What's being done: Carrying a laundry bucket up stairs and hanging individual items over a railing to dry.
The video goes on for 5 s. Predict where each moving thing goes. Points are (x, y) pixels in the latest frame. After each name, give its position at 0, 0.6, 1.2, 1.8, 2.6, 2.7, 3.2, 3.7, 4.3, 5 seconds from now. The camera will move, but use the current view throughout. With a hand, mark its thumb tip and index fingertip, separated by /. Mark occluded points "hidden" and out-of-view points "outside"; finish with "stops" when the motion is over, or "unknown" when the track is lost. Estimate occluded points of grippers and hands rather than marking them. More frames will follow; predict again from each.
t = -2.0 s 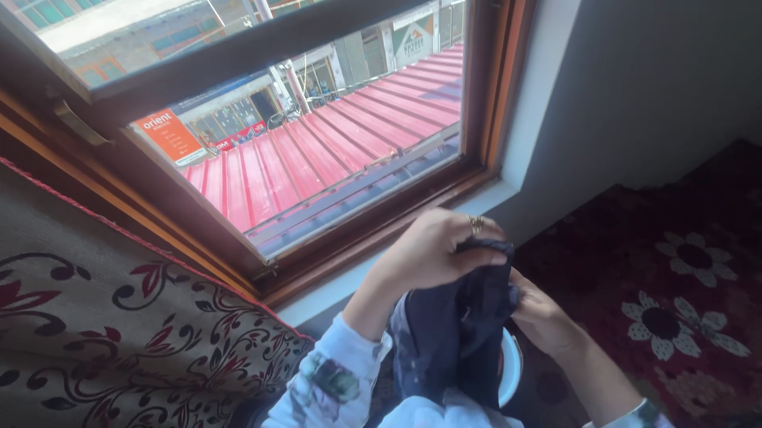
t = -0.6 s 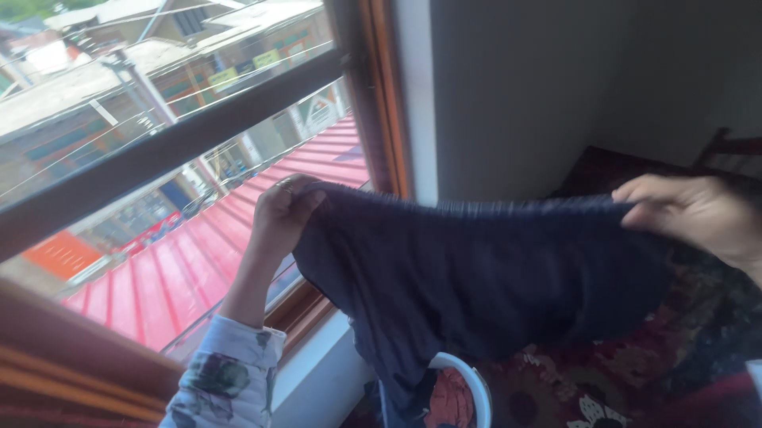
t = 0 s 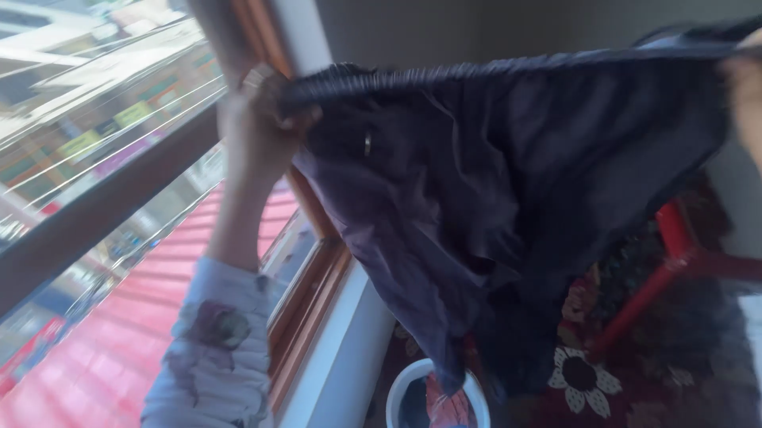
navy shorts with elastic waistband: (500, 196) (633, 265) (710, 365) outside outside outside outside outside outside outside
left hand: (319, 123)/(302, 108) (482, 143)/(480, 119) (697, 224)/(690, 210) outside outside outside outside outside outside outside

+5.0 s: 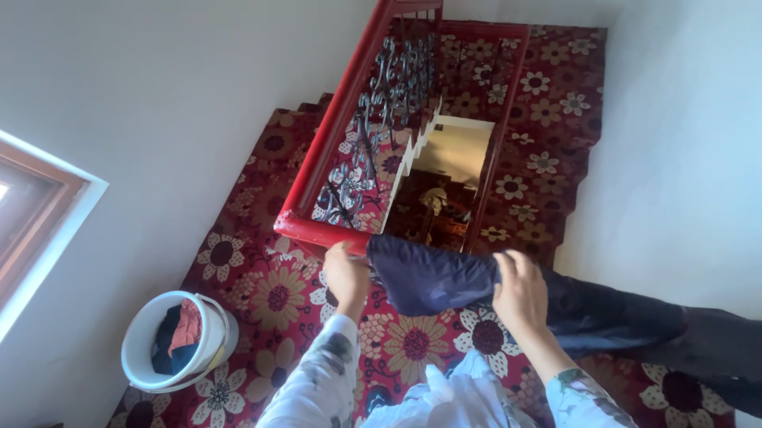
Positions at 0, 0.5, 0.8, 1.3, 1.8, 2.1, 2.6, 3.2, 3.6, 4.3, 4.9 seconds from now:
navy shorts with elastic waistband: (488, 289) (505, 280) (504, 275) (475, 272) (491, 278) (470, 277) stops
dark blue shirt with gold logo: (179, 359) (179, 359) (179, 359) (179, 359) (179, 359) (179, 359) (179, 359) (179, 359) (179, 359) (167, 364) (87, 357)
left hand: (354, 258)/(352, 251) (367, 273)/(377, 245) (398, 311)/(398, 266) (404, 327)/(394, 281) (391, 327)/(376, 285) (341, 331)/(323, 290) (162, 407)/(136, 372) (53, 395)/(37, 379) (25, 380)/(13, 375) (111, 364)/(108, 356) (75, 372)/(64, 361)
right hand: (503, 283)/(504, 258) (535, 349)/(538, 303) (544, 344)/(563, 300) (482, 316)/(504, 266) (589, 327)/(598, 283) (445, 314)/(456, 272) (219, 360)/(210, 325) (110, 350)/(105, 335) (99, 336)/(99, 326) (162, 360)/(160, 356) (76, 339)/(76, 342)

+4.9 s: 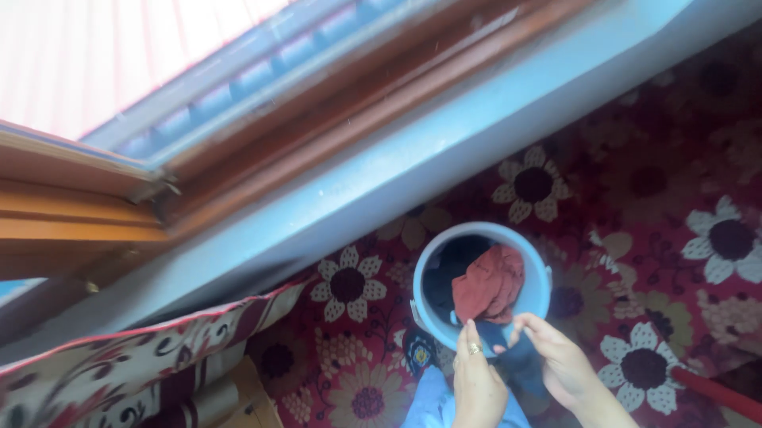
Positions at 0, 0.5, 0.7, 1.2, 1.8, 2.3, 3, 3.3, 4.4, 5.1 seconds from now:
dark blue shirt with gold logo: (518, 363) outside outside hidden hidden hidden hidden hidden hidden hidden
left hand: (489, 367)/(470, 323) (548, 359)/(568, 344) (621, 373)/(673, 354) unknown

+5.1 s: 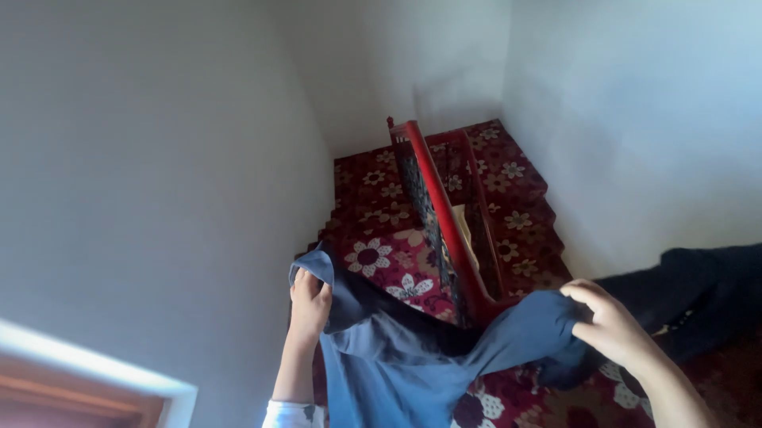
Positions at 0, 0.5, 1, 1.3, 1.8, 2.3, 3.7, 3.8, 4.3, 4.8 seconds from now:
dark blue shirt with gold logo: (417, 357) (416, 230) (455, 238) (445, 227) (449, 223) (451, 240) (449, 166) (448, 159) (449, 211) (453, 215)
left hand: (329, 275)/(324, 264) (427, 135)/(421, 131) (412, 191)/(415, 186) (412, 205)/(416, 198) (437, 211)/(442, 212) (440, 207)/(444, 215) (485, 107)/(494, 105) (483, 104)/(495, 97) (450, 170)/(447, 171) (461, 158)/(461, 163)
right hand: (574, 322)/(560, 291) (539, 251)/(536, 233) (524, 258)/(515, 246) (485, 248)/(484, 235) (464, 233)/(472, 230) (489, 258)/(499, 261) (448, 203)/(452, 206) (437, 188)/(442, 188) (461, 238)/(471, 245) (484, 285)/(484, 295)

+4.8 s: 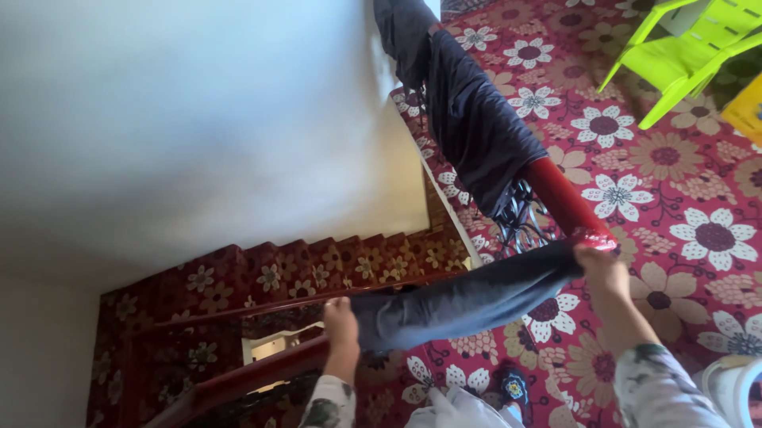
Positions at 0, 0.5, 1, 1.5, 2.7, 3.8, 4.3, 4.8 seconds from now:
dark blue shirt with gold logo: (458, 303) (464, 312) (463, 300) (486, 328) (457, 323) (445, 310) (449, 311) (441, 317)
left hand: (345, 298)/(345, 300) (353, 320)/(337, 318) (351, 320)/(347, 322) (369, 399)/(358, 385) (335, 340)/(321, 344) (325, 355)/(308, 339) (329, 355)/(325, 346) (310, 325)/(301, 328)
right hand: (579, 254)/(581, 256) (579, 274)/(582, 269) (574, 254)/(579, 255) (643, 316)/(640, 317) (574, 268)/(592, 247) (560, 251)/(563, 231) (580, 260)/(584, 256) (545, 229)/(554, 217)

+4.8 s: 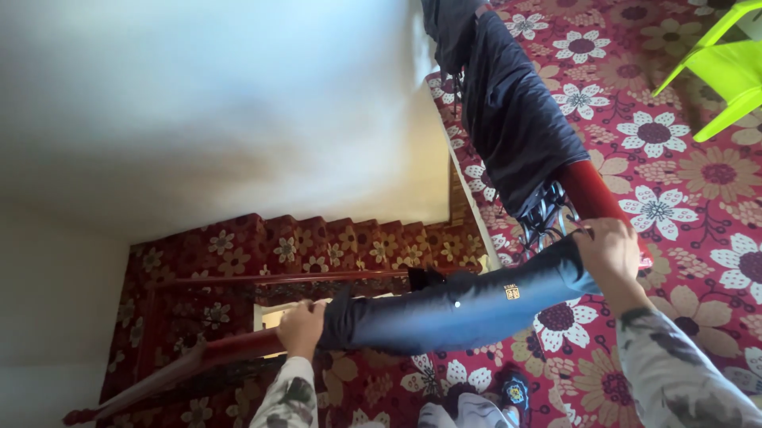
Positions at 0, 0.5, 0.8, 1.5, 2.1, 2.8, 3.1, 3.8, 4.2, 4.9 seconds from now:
dark blue shirt with gold logo: (452, 311) (455, 295) (465, 298) (459, 303) (465, 307) (455, 299) stops
left hand: (321, 302)/(311, 304) (289, 313)/(287, 323) (357, 306)/(343, 291) (367, 338)/(360, 303) (386, 360)/(377, 315) (594, 330)/(568, 295) (702, 307)/(673, 268) outside outside outside
right hand: (578, 236)/(590, 224) (611, 243)/(623, 241) (550, 261)/(562, 240) (515, 300)/(516, 261) (547, 351)/(546, 305) (729, 378)/(733, 330) outside outside outside outside

